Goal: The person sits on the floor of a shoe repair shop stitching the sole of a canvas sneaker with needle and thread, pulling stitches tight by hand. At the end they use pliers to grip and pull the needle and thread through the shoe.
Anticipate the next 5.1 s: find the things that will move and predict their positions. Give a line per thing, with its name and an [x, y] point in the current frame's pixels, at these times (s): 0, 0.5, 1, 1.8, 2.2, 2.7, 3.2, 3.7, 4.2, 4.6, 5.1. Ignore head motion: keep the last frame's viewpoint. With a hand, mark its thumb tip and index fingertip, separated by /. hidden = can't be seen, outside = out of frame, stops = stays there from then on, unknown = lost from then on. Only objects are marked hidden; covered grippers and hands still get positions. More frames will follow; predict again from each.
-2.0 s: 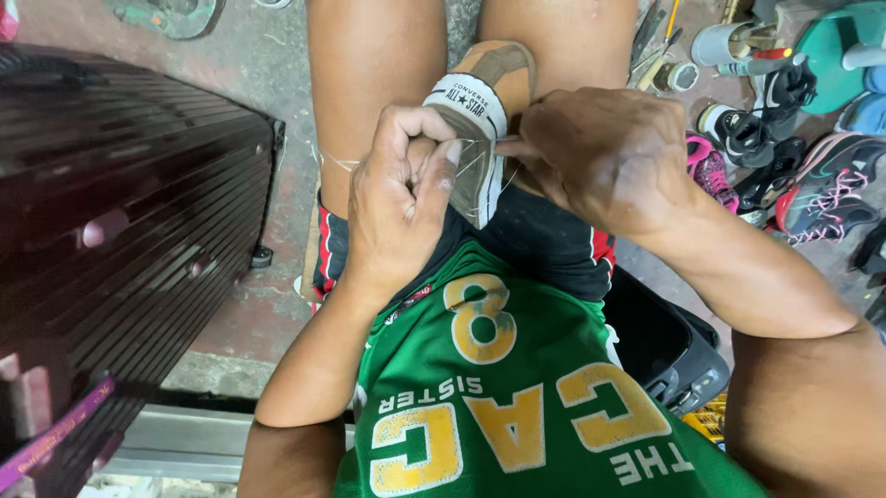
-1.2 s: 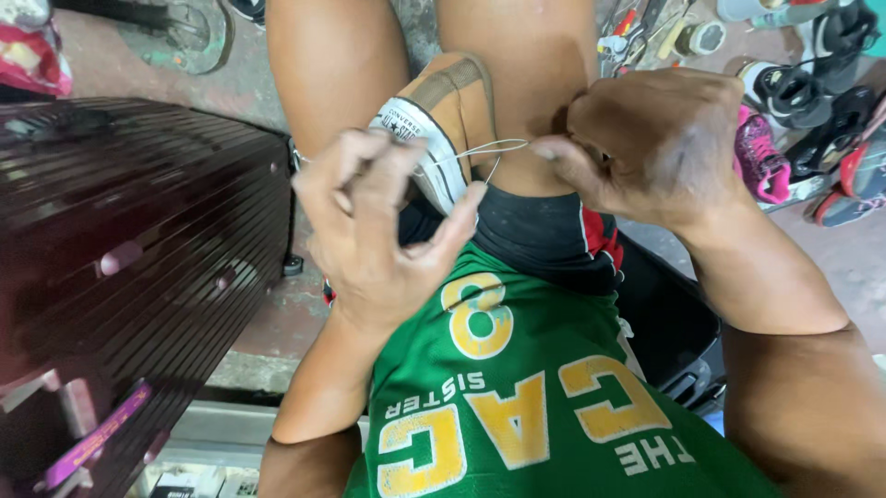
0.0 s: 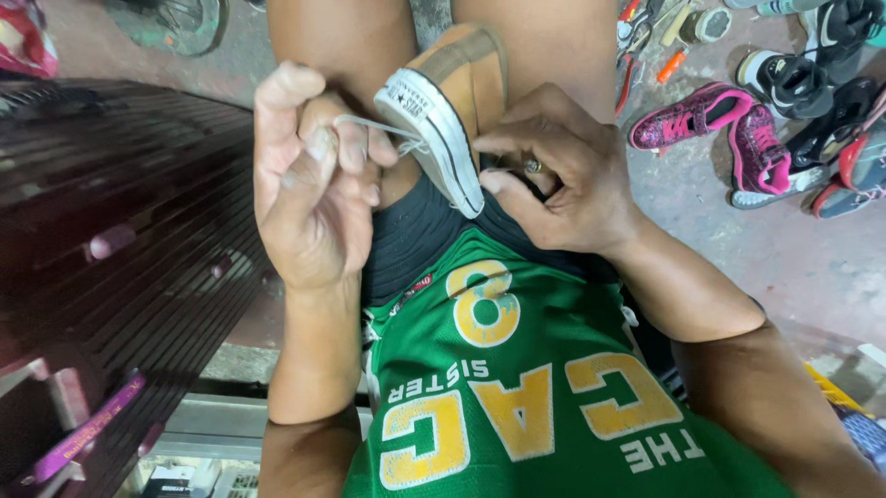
stitching awl: [526, 166] [574, 179] hidden hidden [525, 176] [525, 172] [524, 168] [524, 164] [499, 124] [486, 132] [487, 118]
white thread: [395, 133] [390, 140] [492, 96] [402, 147] [468, 141] [473, 188] [464, 119] [482, 158] [395, 144] [407, 133] [358, 127]
left hand: [312, 136]/[313, 91] [316, 158]/[317, 106] [380, 158]/[390, 99] [383, 149]/[352, 85] [418, 166]/[392, 95] [480, 192]/[407, 94] [475, 196]/[355, 69] [440, 195]/[354, 100] [340, 179]/[346, 167] [387, 147]/[342, 168] [220, 142]/[220, 193]
right hand: [491, 178]/[488, 142] [585, 177]/[576, 177] unknown

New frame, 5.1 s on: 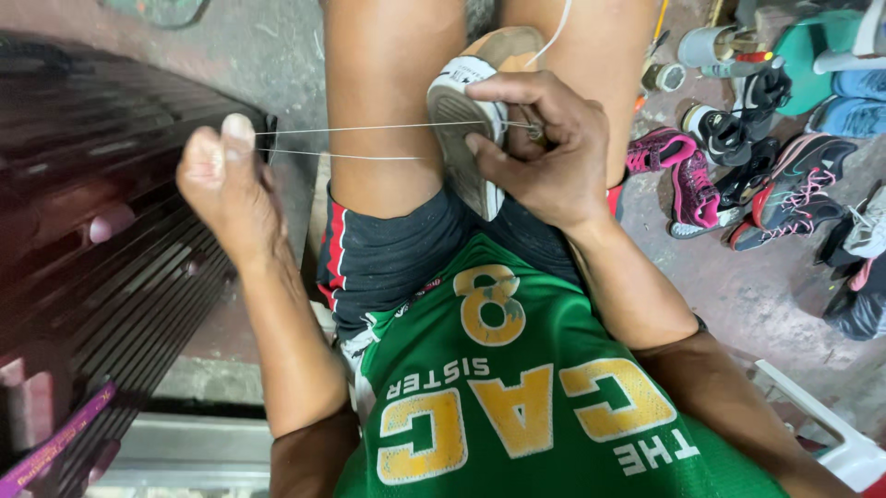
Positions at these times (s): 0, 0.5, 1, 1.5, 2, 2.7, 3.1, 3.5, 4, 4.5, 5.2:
tan canvas sneaker: [479, 111] [495, 131] [487, 123] [476, 117] [494, 125] [507, 112] [487, 93] [493, 110] [509, 115] stops
stitching awl: [534, 131] [566, 155] [562, 162] [559, 169] [556, 176] [636, 93] hidden hidden hidden [545, 159] hidden
white thread: [381, 127] [449, 135] [451, 122] [442, 111] [461, 141] [464, 140] [447, 105] [447, 111] [542, 60] [556, 65] [551, 52]
left hand: [235, 125]/[224, 181] [417, 152]/[374, 102] [463, 133]/[430, 167] [409, 89]/[391, 135] [465, 160]/[449, 130] [486, 142]/[402, 158] [491, 119]/[403, 126] [455, 119]/[402, 115] [493, 187]/[423, 74] [515, 172]/[472, 73] [503, 172]/[467, 70]
right hand: [477, 142]/[484, 94] [509, 198]/[546, 60] [512, 142]/[522, 136] [501, 138]/[515, 119] [522, 183]/[526, 157] [595, 110]/[586, 136] [493, 2]/[506, 54] outside/[582, 21] [820, 50]/[823, 30] [551, 162]/[526, 133] [574, 164]/[540, 132]

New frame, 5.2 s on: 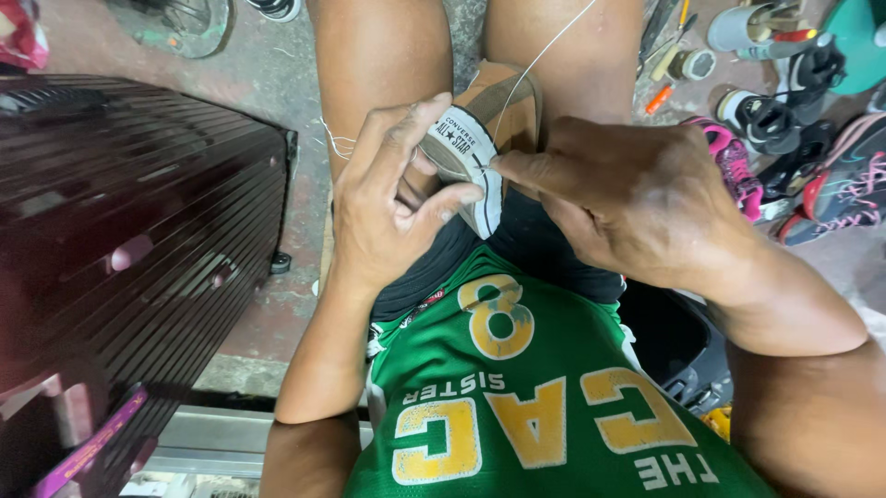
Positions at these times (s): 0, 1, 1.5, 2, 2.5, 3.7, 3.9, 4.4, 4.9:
tan canvas sneaker: [482, 138] [481, 157] [454, 153] [476, 151] [465, 157] [473, 152] [485, 144] [493, 148] [518, 140]
stitching awl: hidden [584, 111] [548, 111] [572, 134] [555, 143] [492, 157] [510, 148] [605, 107] hidden
white thread: [523, 76] [520, 63] [442, 150] [397, 177] [414, 183] [462, 172] [477, 165] [544, 131] [549, 155]
left hand: [485, 195]/[438, 101] [522, 183]/[463, 91] [493, 170]/[436, 76] [258, 188]/[237, 164] [340, 206]/[352, 209] [444, 167]/[438, 159] [456, 166]/[448, 161] [510, 180]/[437, 131] [548, 165]/[547, 140]
right hand: [550, 188]/[509, 161] [555, 126]/[547, 122] [511, 128]/[533, 118] [542, 145]/[539, 142] [529, 151]/[523, 145] [507, 180]/[521, 159] [511, 163]/[570, 145] [594, 115]/[671, 106] [565, 161]/[637, 145]

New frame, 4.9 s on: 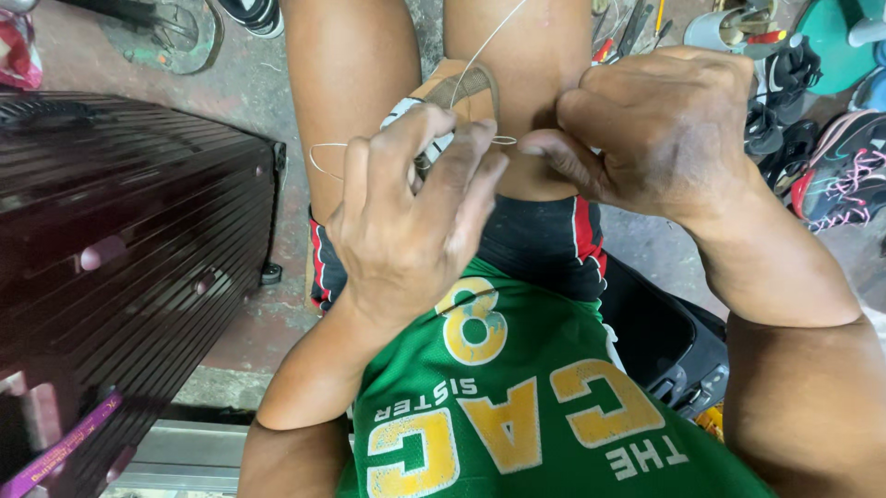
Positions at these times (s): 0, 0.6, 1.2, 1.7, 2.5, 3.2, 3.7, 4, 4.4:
tan canvas sneaker: [450, 118] [446, 128] [434, 140] [434, 140] [439, 142] [430, 141] [425, 137] stops
stitching awl: hidden hidden [536, 104] [608, 112] [559, 130] [513, 148] [477, 146] [474, 143] [471, 137]
white thread: [496, 140] [451, 117] [459, 94] [513, 145] [452, 110] [387, 151] [379, 163] [391, 161] [347, 169]
left hand: [494, 148]/[484, 120] [419, 158]/[416, 157] [357, 166]/[347, 107] [404, 176]/[388, 111] [474, 206]/[376, 87] [388, 185]/[351, 105] [291, 180]/[319, 184] [390, 178]/[335, 208] [227, 182]/[224, 226]
right hand: [515, 147]/[583, 129] [478, 203]/[482, 146] [515, 99]/[498, 86] [560, 119]/[555, 120] [715, 43]/[717, 17] [497, 177]/[477, 109] [416, 170]/[417, 120] [413, 168]/[410, 126] [421, 161]/[425, 122]

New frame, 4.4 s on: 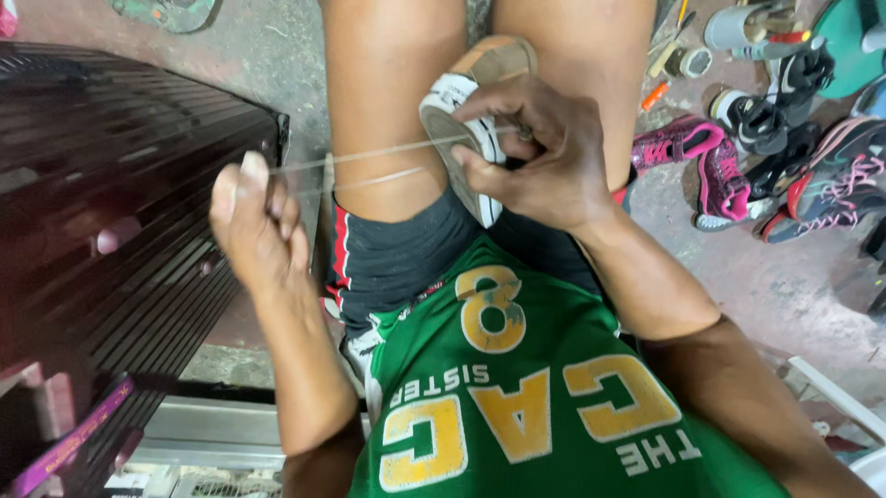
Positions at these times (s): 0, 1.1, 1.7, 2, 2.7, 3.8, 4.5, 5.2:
tan canvas sneaker: [473, 122] [489, 138] [480, 123] [477, 132] [497, 122] [486, 117] [486, 147] [488, 143]
stitching awl: [521, 131] [520, 60] [505, 46] [556, 88] [636, 34] [598, 83] [507, 188] hidden
white thread: [374, 152] [445, 137] [477, 95] [488, 109] [535, 114] [517, 113] [353, 137] [354, 136]
left hand: [249, 160]/[244, 207] [445, 145]/[403, 196] [436, 146]/[406, 188] [434, 143]/[405, 188] [442, 163]/[428, 149] [512, 199]/[420, 85] [493, 213]/[436, 123] [502, 212]/[440, 124]
right hand: [464, 152]/[476, 113] [519, 80]/[476, 50] [512, 65]/[499, 50] [552, 127]/[518, 104] [610, 50]/[598, 88] [602, 16]/[575, 54] [543, 198]/[511, 176] [554, 197]/[519, 177]

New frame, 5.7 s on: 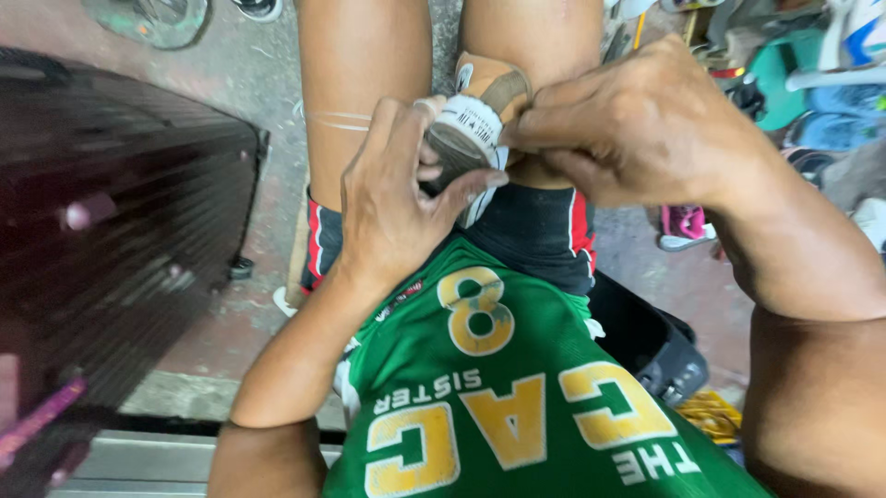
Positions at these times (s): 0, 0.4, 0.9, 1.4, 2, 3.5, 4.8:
tan canvas sneaker: [476, 127] [469, 138] [450, 136] [477, 140] [457, 142] [471, 118] [480, 142]
stitching awl: hidden [527, 138] [510, 130] [584, 119] [551, 139] [542, 129] [490, 77]
white thread: [346, 119] [339, 130] [331, 131] [358, 146] [407, 180] [461, 146] [448, 174]
left hand: [503, 173]/[445, 99] [509, 179]/[443, 114] [500, 180]/[435, 117] [246, 188]/[236, 183] [334, 205]/[345, 208] [486, 166]/[427, 124] [412, 204]/[406, 167]
right hand: [552, 155]/[518, 135] [557, 142]/[532, 132] [510, 146]/[526, 130] [550, 130]/[558, 127] [519, 148]/[521, 142] [520, 155]/[589, 127] [495, 98]/[459, 90]

